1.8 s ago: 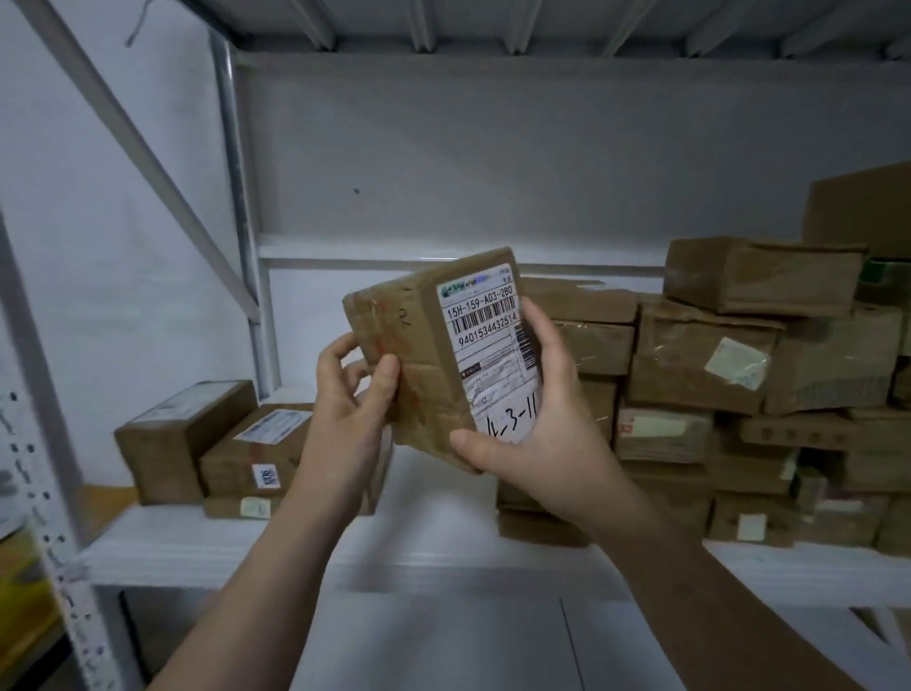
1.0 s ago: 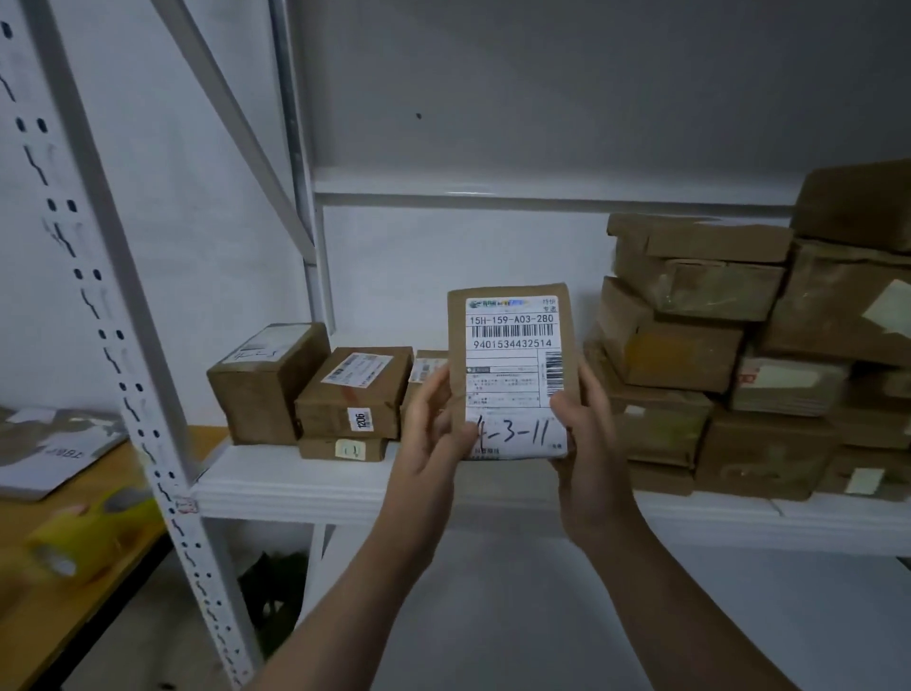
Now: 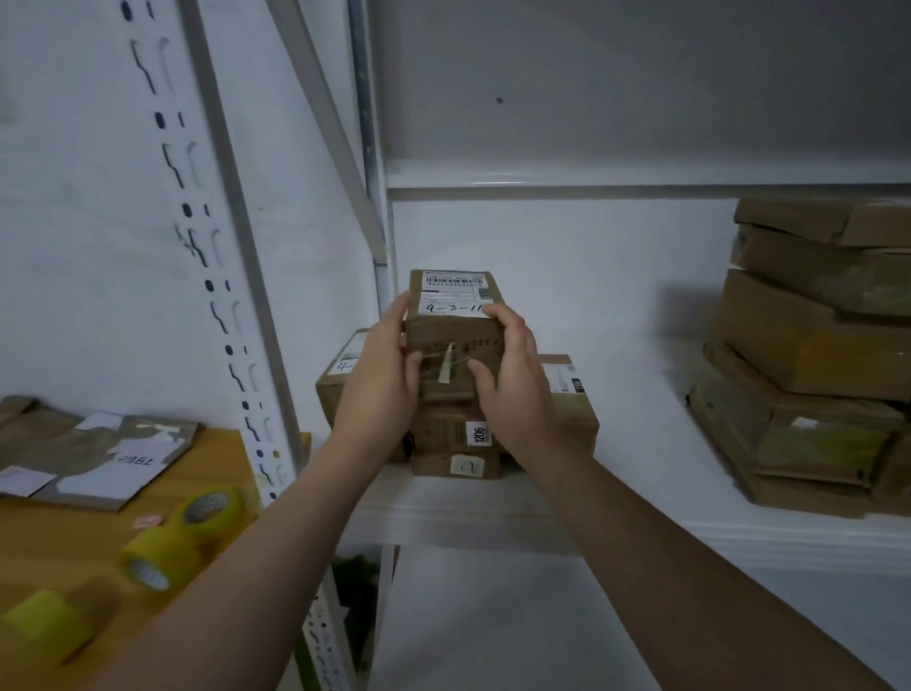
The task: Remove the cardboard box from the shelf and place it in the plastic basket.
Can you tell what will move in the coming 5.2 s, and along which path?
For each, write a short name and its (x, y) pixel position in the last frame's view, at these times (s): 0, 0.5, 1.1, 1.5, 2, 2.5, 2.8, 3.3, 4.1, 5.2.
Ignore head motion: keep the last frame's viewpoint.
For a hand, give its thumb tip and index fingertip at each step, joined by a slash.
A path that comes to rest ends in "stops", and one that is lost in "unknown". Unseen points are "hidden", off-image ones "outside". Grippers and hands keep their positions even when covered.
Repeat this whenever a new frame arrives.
small cardboard box marked 4-3-11: (453, 331) (454, 347) (442, 348) stops
flat cardboard box with blue and white label: (828, 219) (828, 219) (828, 219) (828, 219) (835, 217) (772, 248) (700, 334) (676, 333) (646, 422) (572, 355)
left hand: (417, 347)/(413, 290) (428, 358)/(415, 307) (640, 354)/(637, 305) outside/(906, 200) (899, 183)/(872, 179) (787, 283)/(829, 233) (649, 321)/(701, 279) (686, 437)/(660, 335) (595, 351)/(575, 340) (565, 425)/(594, 390)
right hand: (477, 359)/(484, 301) (469, 377)/(506, 317) (714, 353)/(709, 320) outside outside outside outside (842, 339)/(837, 320) (849, 327)/(810, 374) (640, 380)/(640, 356)

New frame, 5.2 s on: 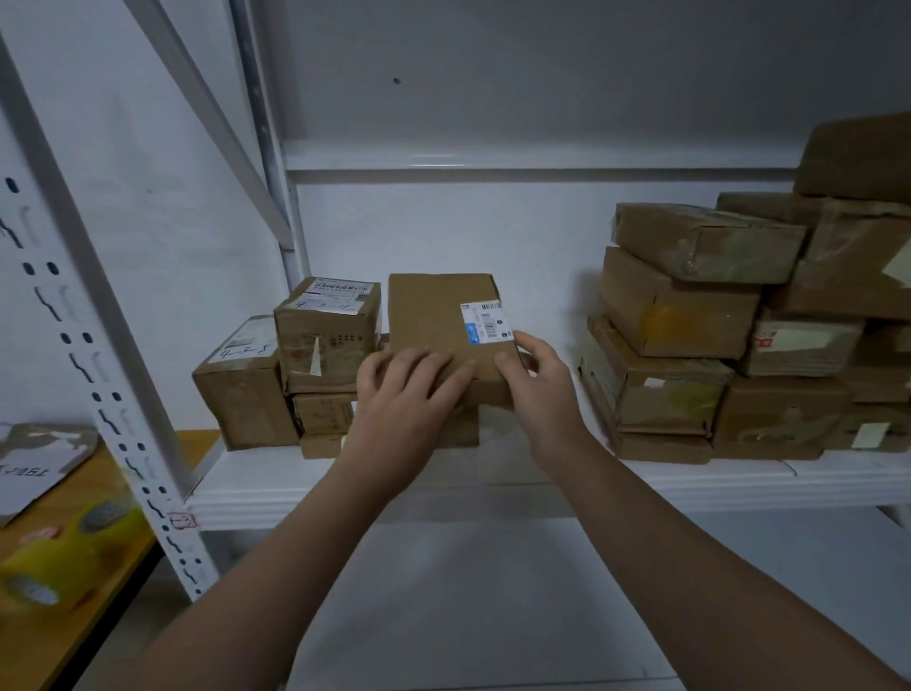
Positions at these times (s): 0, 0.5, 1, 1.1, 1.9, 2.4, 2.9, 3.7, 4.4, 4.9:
flat cardboard box with blue and white label: (448, 331) (430, 352) stops
long taped cardboard box marked 4-2-14: (705, 242) (705, 242) (705, 242) (705, 242) (717, 238) (677, 277) (567, 308) (470, 454) (450, 478) (514, 519)
left hand: (434, 397)/(458, 361) (425, 419)/(425, 383) (511, 378)/(491, 356) (546, 373)/(529, 347) (702, 277)/(722, 222) (640, 359)/(647, 304) (457, 391)/(484, 327) (326, 454)/(326, 413) (359, 488)/(319, 444) (479, 632)/(467, 521)
right hand: (500, 350)/(506, 328) (482, 356)/(474, 353) (570, 351)/(558, 336) (612, 346)/(601, 330) (839, 293)/(830, 272) (782, 267)/(785, 238) (628, 308)/(700, 280) (572, 431)/(622, 426) (581, 424)/(589, 428) (581, 434)/(617, 444)

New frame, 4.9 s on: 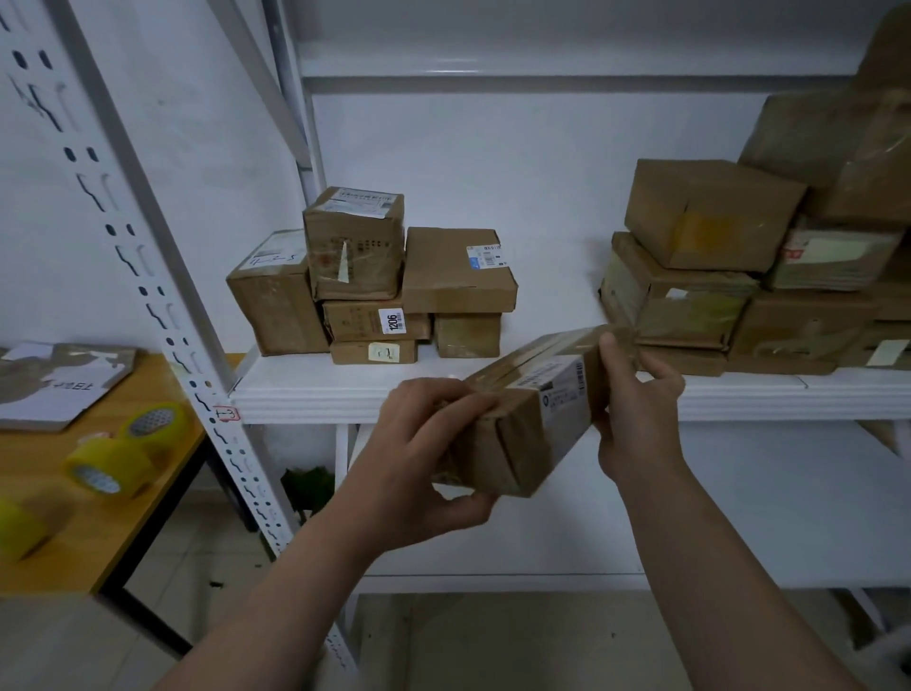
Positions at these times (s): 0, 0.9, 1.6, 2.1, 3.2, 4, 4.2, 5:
long taped cardboard box marked 4-2-14: (534, 406) (495, 203) (450, 230) (438, 239) stops
cardboard box with yellow note and orange patch: (709, 214) (709, 214) (709, 214) (709, 214) (692, 172) (635, 153) (631, 153) (646, 166)
left hand: (503, 484)/(496, 390) (518, 288)/(532, 219) (462, 313)/(464, 237) (626, 251)/(617, 192) (691, 181)/(647, 165) (738, 208)/(594, 140) (682, 208)/(582, 146) (629, 190)/(596, 165)
right hand: (602, 330)/(635, 345) (560, 236)/(544, 214) (506, 249)/(518, 224) (659, 237)/(660, 212) (787, 167)/(777, 145) (720, 195)/(711, 150) (728, 185)/(730, 135) (725, 182)/(729, 139)

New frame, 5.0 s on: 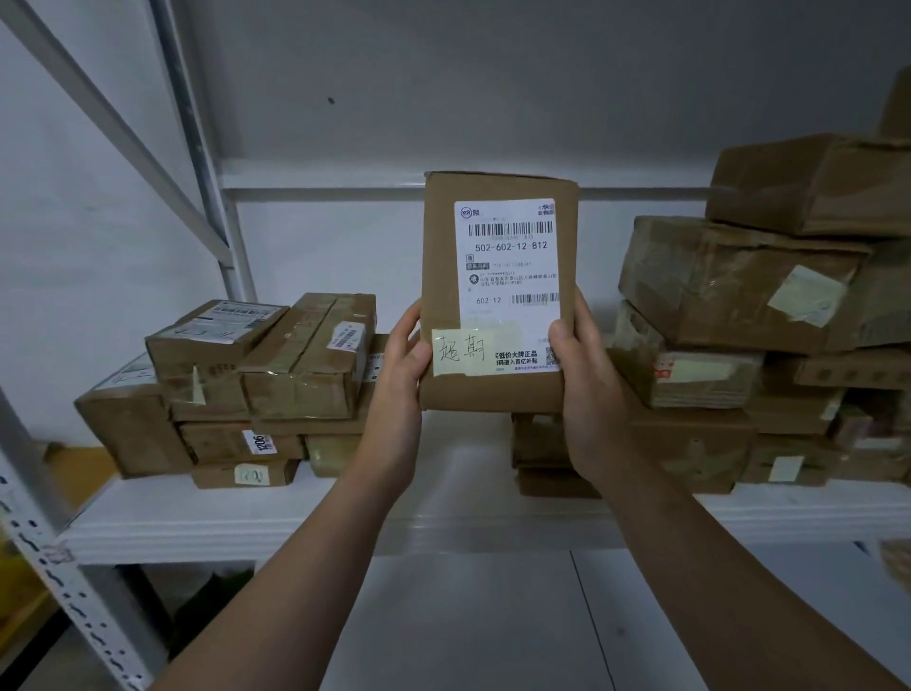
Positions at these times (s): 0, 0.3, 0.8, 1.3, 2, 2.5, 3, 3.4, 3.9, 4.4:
cardboard box with yellow note and orange patch: (498, 292) (519, 338) (740, 582) outside outside outside outside outside outside outside
left hand: (438, 336)/(435, 297) (479, 436)/(452, 355) outside/(635, 561) outside outside outside outside outside outside outside
right hand: (550, 320)/(558, 275) (576, 379)/(583, 340) (837, 674)/(828, 609) unknown

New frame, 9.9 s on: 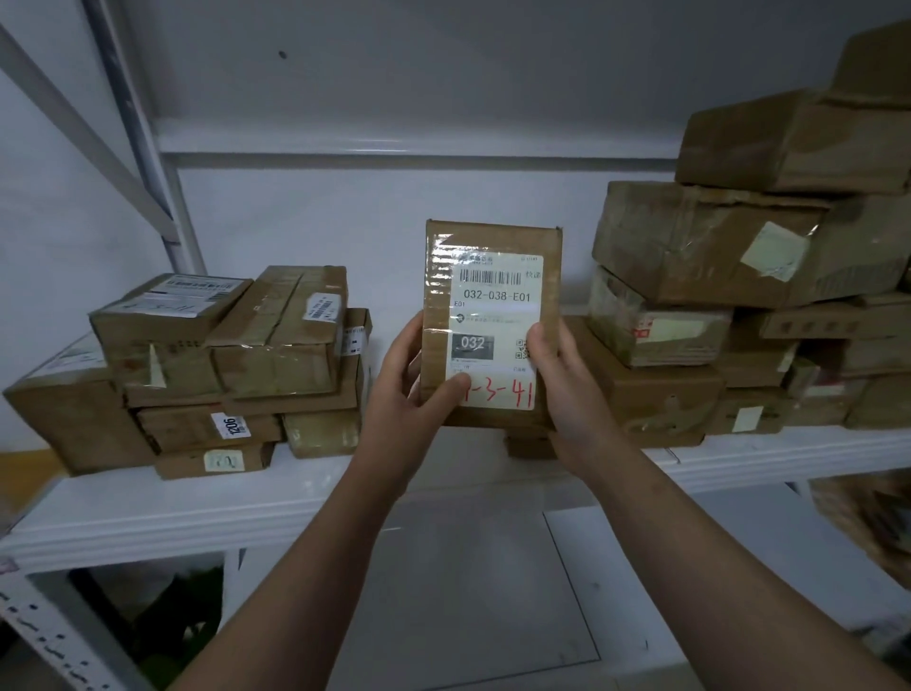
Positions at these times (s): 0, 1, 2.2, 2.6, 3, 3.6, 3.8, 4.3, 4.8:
taped cardboard box marked 4-3-41: (491, 323) (427, 391) (456, 412) stops
thin cardboard box with white label: (528, 445) (528, 445) (549, 442) (551, 526) (551, 458) (557, 492) (564, 538) (496, 489) (429, 347)
left hand: (463, 376)/(436, 312) (415, 442)/(430, 405) (549, 514)/(558, 464) (491, 575)/(505, 526) (467, 540)/(446, 468) (485, 514)/(455, 473) (409, 467)/(427, 485) (414, 532)/(413, 479) (391, 417)/(420, 365)
right hand: (523, 329)/(521, 297) (451, 421)/(464, 378) (632, 495)/(622, 470) (596, 461)/(584, 465) (600, 460)/(634, 430) (641, 421)/(636, 411) (633, 431)/(638, 475) (578, 390)/(594, 383) (482, 340)/(490, 334)

